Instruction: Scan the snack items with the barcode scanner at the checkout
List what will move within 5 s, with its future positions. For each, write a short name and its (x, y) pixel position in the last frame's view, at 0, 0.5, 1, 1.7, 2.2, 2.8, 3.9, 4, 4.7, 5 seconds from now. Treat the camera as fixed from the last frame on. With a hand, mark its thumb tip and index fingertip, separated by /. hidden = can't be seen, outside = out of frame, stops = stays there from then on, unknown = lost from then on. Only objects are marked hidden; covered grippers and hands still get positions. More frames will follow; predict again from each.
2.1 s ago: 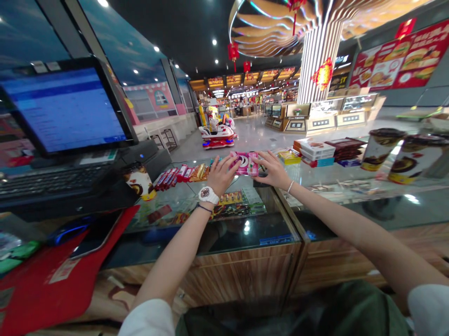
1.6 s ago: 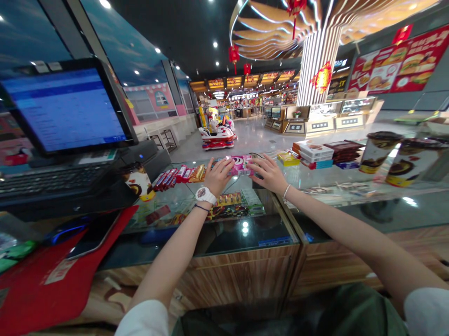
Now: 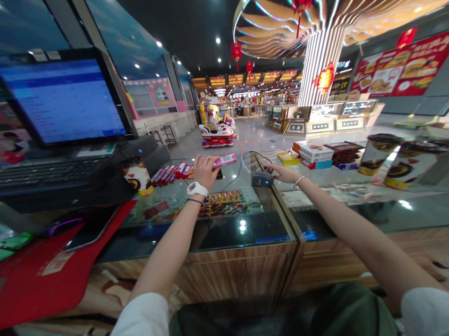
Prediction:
pink snack box: (224, 161) (225, 163) (222, 163) (218, 161) (218, 161) (223, 162) (235, 169) (238, 172) (213, 187) (184, 194)
black barcode scanner: (262, 179) (258, 179) (248, 163) (244, 165) (244, 165) (254, 165) (259, 176) stops
left hand: (220, 166)/(220, 159) (221, 169)/(222, 162) (220, 168)/(221, 162) (213, 167)/(214, 161) (213, 167)/(215, 161) (217, 166)/(219, 161) (226, 174)/(232, 168) (230, 175)/(235, 171) (204, 193)/(212, 185) (176, 200)/(184, 193)
right hand: (276, 176)/(262, 167) (270, 178)/(257, 170) (257, 175)/(253, 167) (251, 176)/(251, 171) (251, 176)/(251, 171) (261, 174)/(257, 163) (262, 168)/(256, 160) (252, 174)/(248, 163) (220, 193)/(217, 187) (192, 198)/(192, 194)

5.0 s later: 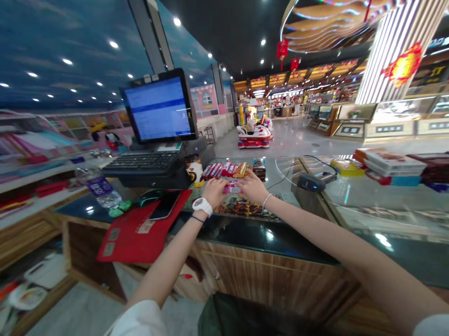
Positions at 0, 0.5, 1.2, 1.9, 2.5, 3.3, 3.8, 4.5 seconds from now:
pink snack box: (231, 188) (217, 183) (218, 183) (219, 184) (222, 176) stops
left hand: (222, 192)/(229, 187) (213, 188)/(217, 184) (212, 188)/(215, 184) (211, 191)/(218, 181) (214, 188)/(218, 176) (313, 185)/(319, 176) (345, 181)/(349, 170) (343, 183)/(346, 170)
right hand: (237, 193)/(236, 188) (224, 189)/(223, 187) (229, 192)/(224, 184) (228, 193)/(224, 182) (233, 189)/(230, 175) (326, 180)/(320, 166) (347, 178)/(343, 161) (347, 179)/(343, 167)

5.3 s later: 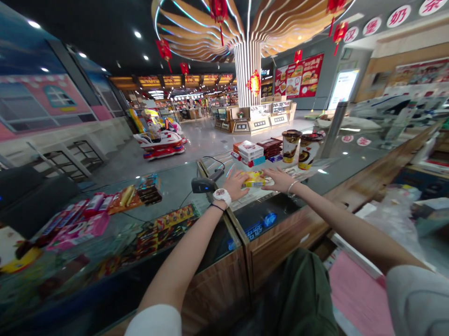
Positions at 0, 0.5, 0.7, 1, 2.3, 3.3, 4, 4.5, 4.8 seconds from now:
yellow snack box: (255, 179) (253, 179) (253, 179) (246, 172) (177, 183) (176, 190) (169, 189) stops
left hand: (248, 189)/(250, 178) (248, 189)/(248, 181) (248, 189)/(248, 180) (239, 184)/(241, 173) (172, 195)/(180, 184) (173, 196)/(175, 185) (166, 195)/(168, 183) (167, 196)/(168, 184) unknown
right hand: (263, 189)/(260, 178) (261, 188)/(255, 174) (260, 188)/(255, 174) (253, 182)/(248, 168) (191, 192)/(186, 178) (190, 189)/(181, 181) (224, 177)/(211, 173) (220, 187)/(207, 184) (216, 184)/(205, 178)

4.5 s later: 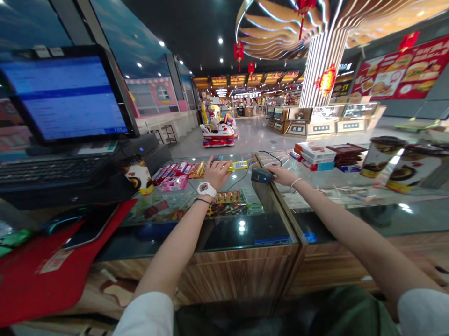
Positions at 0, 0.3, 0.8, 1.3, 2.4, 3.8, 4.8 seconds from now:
black barcode scanner: (262, 175) (261, 168) (265, 152) (252, 166) (250, 168) (269, 176) (269, 180)
yellow snack box: (236, 165) (235, 165) (233, 164) (228, 162) (228, 163) (232, 164) (219, 182)
right hand: (273, 178)/(261, 172) (271, 173)/(262, 166) (265, 163)/(265, 155) (253, 177)/(256, 171) (253, 178)/(255, 174) (278, 178)/(265, 172) (229, 189)/(226, 177)

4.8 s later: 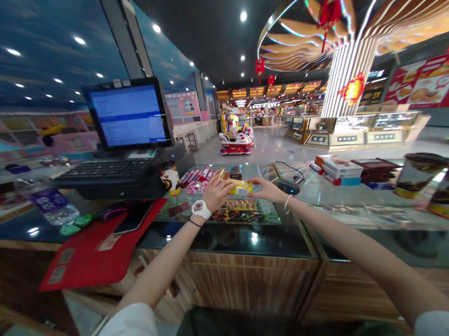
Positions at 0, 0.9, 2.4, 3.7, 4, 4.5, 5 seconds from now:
yellow snack box: (240, 188) (201, 182) (198, 188) (196, 179) stops
left hand: (230, 192)/(237, 186) (192, 190)/(193, 180) (193, 202)/(197, 186) (217, 195)/(220, 181) (251, 193)/(256, 180) (308, 194)/(315, 182) (328, 189)/(331, 176)
right hand: (248, 195)/(246, 183) (205, 191)/(205, 178) (211, 200)/(203, 186) (232, 185)/(224, 177) (269, 185)/(261, 176) (325, 185)/(323, 169) (337, 179)/(340, 175)

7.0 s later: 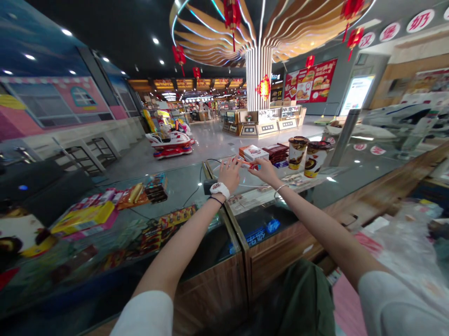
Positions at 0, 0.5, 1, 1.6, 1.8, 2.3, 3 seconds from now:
red and white snack box: (247, 165) (205, 171) (187, 183) (189, 187) (189, 187) (182, 183) (180, 186)
left hand: (237, 174)/(242, 160) (196, 181)/(199, 166) (183, 188)/(187, 180) (188, 190)/(190, 182) (187, 190)/(189, 183) (179, 188)/(180, 182) (177, 190)/(177, 184)
right hand: (249, 170)/(250, 166) (216, 176)/(215, 171) (202, 185)/(200, 180) (206, 184)/(201, 180) (206, 184)/(201, 180) (228, 177)/(214, 172) (227, 185)/(214, 180)

